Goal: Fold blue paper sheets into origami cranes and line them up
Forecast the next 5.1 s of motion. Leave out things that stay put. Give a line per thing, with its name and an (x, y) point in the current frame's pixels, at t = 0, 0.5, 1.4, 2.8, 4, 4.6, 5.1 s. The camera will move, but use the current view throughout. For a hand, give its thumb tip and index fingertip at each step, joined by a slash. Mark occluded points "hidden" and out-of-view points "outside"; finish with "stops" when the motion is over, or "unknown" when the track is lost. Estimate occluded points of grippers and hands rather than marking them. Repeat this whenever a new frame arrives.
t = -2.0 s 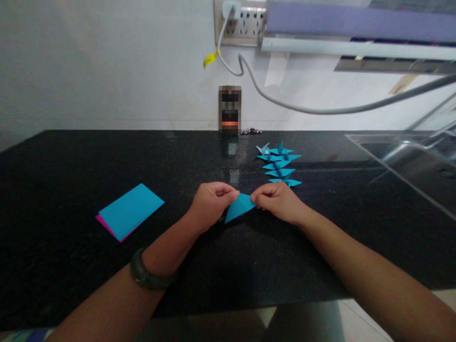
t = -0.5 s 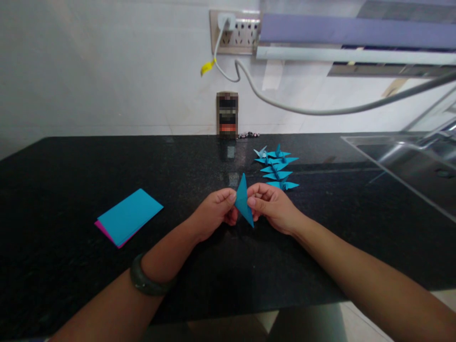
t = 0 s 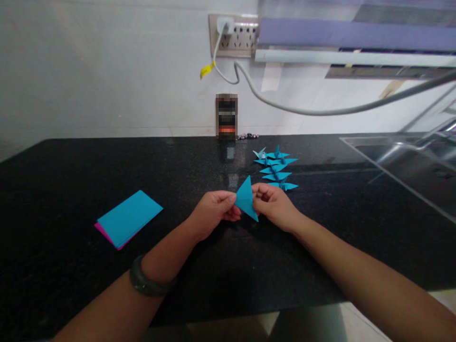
partly folded blue origami paper: (245, 199) (248, 207) (240, 196) stops
left hand: (242, 196)/(240, 209) (244, 195)/(247, 218) (231, 189)/(228, 207) (241, 194)/(238, 215) (245, 203)/(245, 202) (245, 202)/(244, 200) (244, 198)/(242, 200)
right hand: (245, 205)/(247, 200) (250, 206)/(250, 207) (250, 186)/(247, 202) (252, 188)/(246, 197) (249, 197)/(254, 191) (252, 193)/(253, 196) (252, 194)/(250, 200)

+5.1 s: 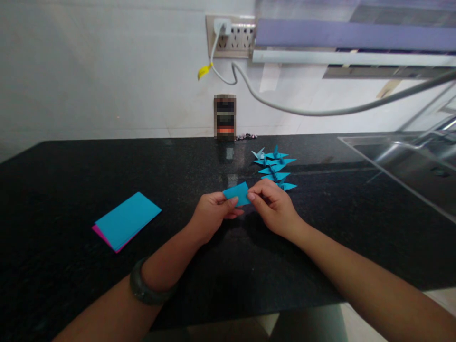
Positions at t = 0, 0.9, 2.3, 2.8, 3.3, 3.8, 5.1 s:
partly folded blue origami paper: (237, 194) (237, 193) (243, 204) (248, 195) (241, 192) (241, 189) (244, 204)
left hand: (242, 199)/(241, 201) (241, 199)/(239, 202) (238, 195)/(235, 213) (244, 207)/(241, 217) (242, 200)/(239, 211) (241, 197)/(239, 206) (246, 208)/(243, 214)
right hand: (251, 195)/(249, 201) (251, 195)/(250, 201) (246, 198)/(250, 206) (254, 186)/(260, 196) (245, 194)/(249, 200) (243, 199)/(250, 207) (245, 196)/(249, 202)

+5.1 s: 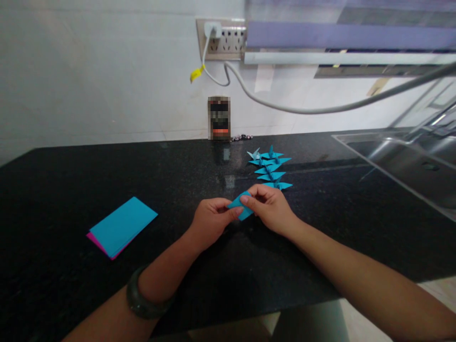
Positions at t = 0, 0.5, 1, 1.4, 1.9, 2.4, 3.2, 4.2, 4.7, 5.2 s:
partly folded blue origami paper: (241, 205) (236, 194) (236, 199) (236, 198) (236, 200) (236, 202) (236, 203) (235, 217) (236, 220) (236, 221)
left hand: (243, 210)/(240, 215) (235, 197)/(233, 199) (232, 196)/(230, 197) (232, 196)/(229, 195) (234, 198)/(231, 196) (234, 200)/(227, 199) (235, 202)/(228, 200) (242, 249)/(231, 234) (239, 253)/(232, 229) (237, 253)/(232, 229)
right hand: (241, 197)/(246, 203) (244, 194)/(245, 192) (242, 198)/(248, 195) (245, 196)/(249, 191) (244, 197)/(248, 192) (241, 199)/(246, 194) (240, 200)/(246, 197) (239, 211)/(242, 215) (241, 215)/(234, 210) (243, 219)/(236, 218)

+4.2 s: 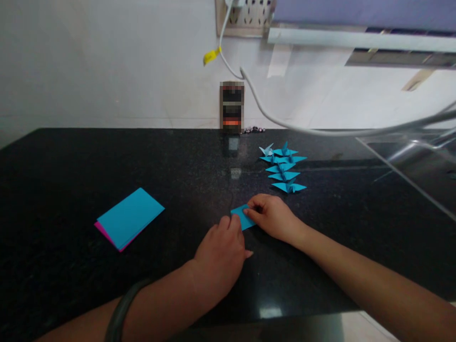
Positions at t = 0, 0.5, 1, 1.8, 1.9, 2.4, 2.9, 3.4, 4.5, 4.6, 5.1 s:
left hand: (249, 251)/(239, 233) (246, 254)/(239, 228) (244, 254)/(240, 228) (245, 256)/(241, 232) (245, 258)/(243, 236) (240, 251)/(240, 225) (241, 247)/(242, 225) (242, 247)/(241, 225) (233, 232)/(242, 232) (233, 230)/(240, 229) (226, 228)/(239, 232)
right hand: (248, 211)/(250, 215) (251, 216)/(243, 210) (253, 220)/(245, 219) (254, 221)/(250, 226) (255, 221)/(251, 227) (255, 222)/(249, 225) (251, 227)/(242, 217) (254, 241)/(249, 220) (253, 225)/(246, 209) (254, 226)/(246, 209) (255, 222)/(249, 220)

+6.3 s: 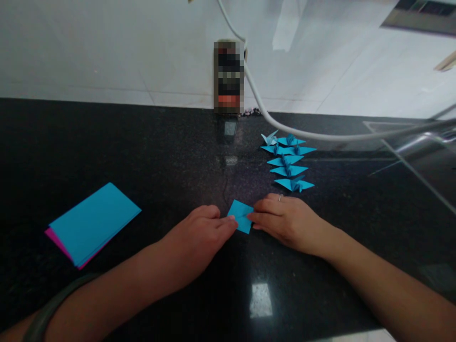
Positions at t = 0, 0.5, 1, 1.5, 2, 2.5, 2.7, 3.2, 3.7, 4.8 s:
left hand: (217, 231)/(236, 232) (219, 227)/(234, 232) (226, 222)/(230, 224) (224, 222)/(231, 224) (223, 223)/(231, 221) (219, 224)/(228, 227) (217, 224)/(227, 228) (224, 224)/(236, 218) (223, 233)/(236, 218) (216, 228)/(233, 218)
right hand: (257, 227)/(247, 220) (256, 225)/(246, 220) (251, 229)/(248, 230) (248, 217)/(252, 223) (248, 217)/(252, 222) (247, 212)/(253, 218) (247, 212)/(252, 216) stops

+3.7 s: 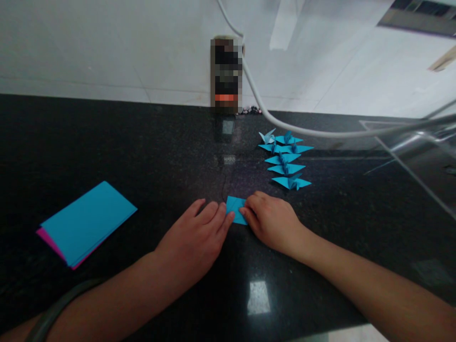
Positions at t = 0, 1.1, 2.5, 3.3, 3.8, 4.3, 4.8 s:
partly folded blue origami paper: (236, 210) (236, 209) (237, 208) (238, 208) (237, 208) (239, 212) (237, 225)
left hand: (220, 231)/(233, 216) (213, 226)/(230, 216) (221, 232)/(233, 216) (224, 231)/(233, 217) (224, 231)/(232, 215) (229, 216)/(229, 199) (227, 230)/(223, 237)
right hand: (244, 208)/(248, 212) (244, 208)/(248, 212) (246, 206)/(250, 211) (244, 231)/(247, 208) (247, 203)/(248, 194) (252, 211)/(255, 213) (246, 244)/(239, 234)

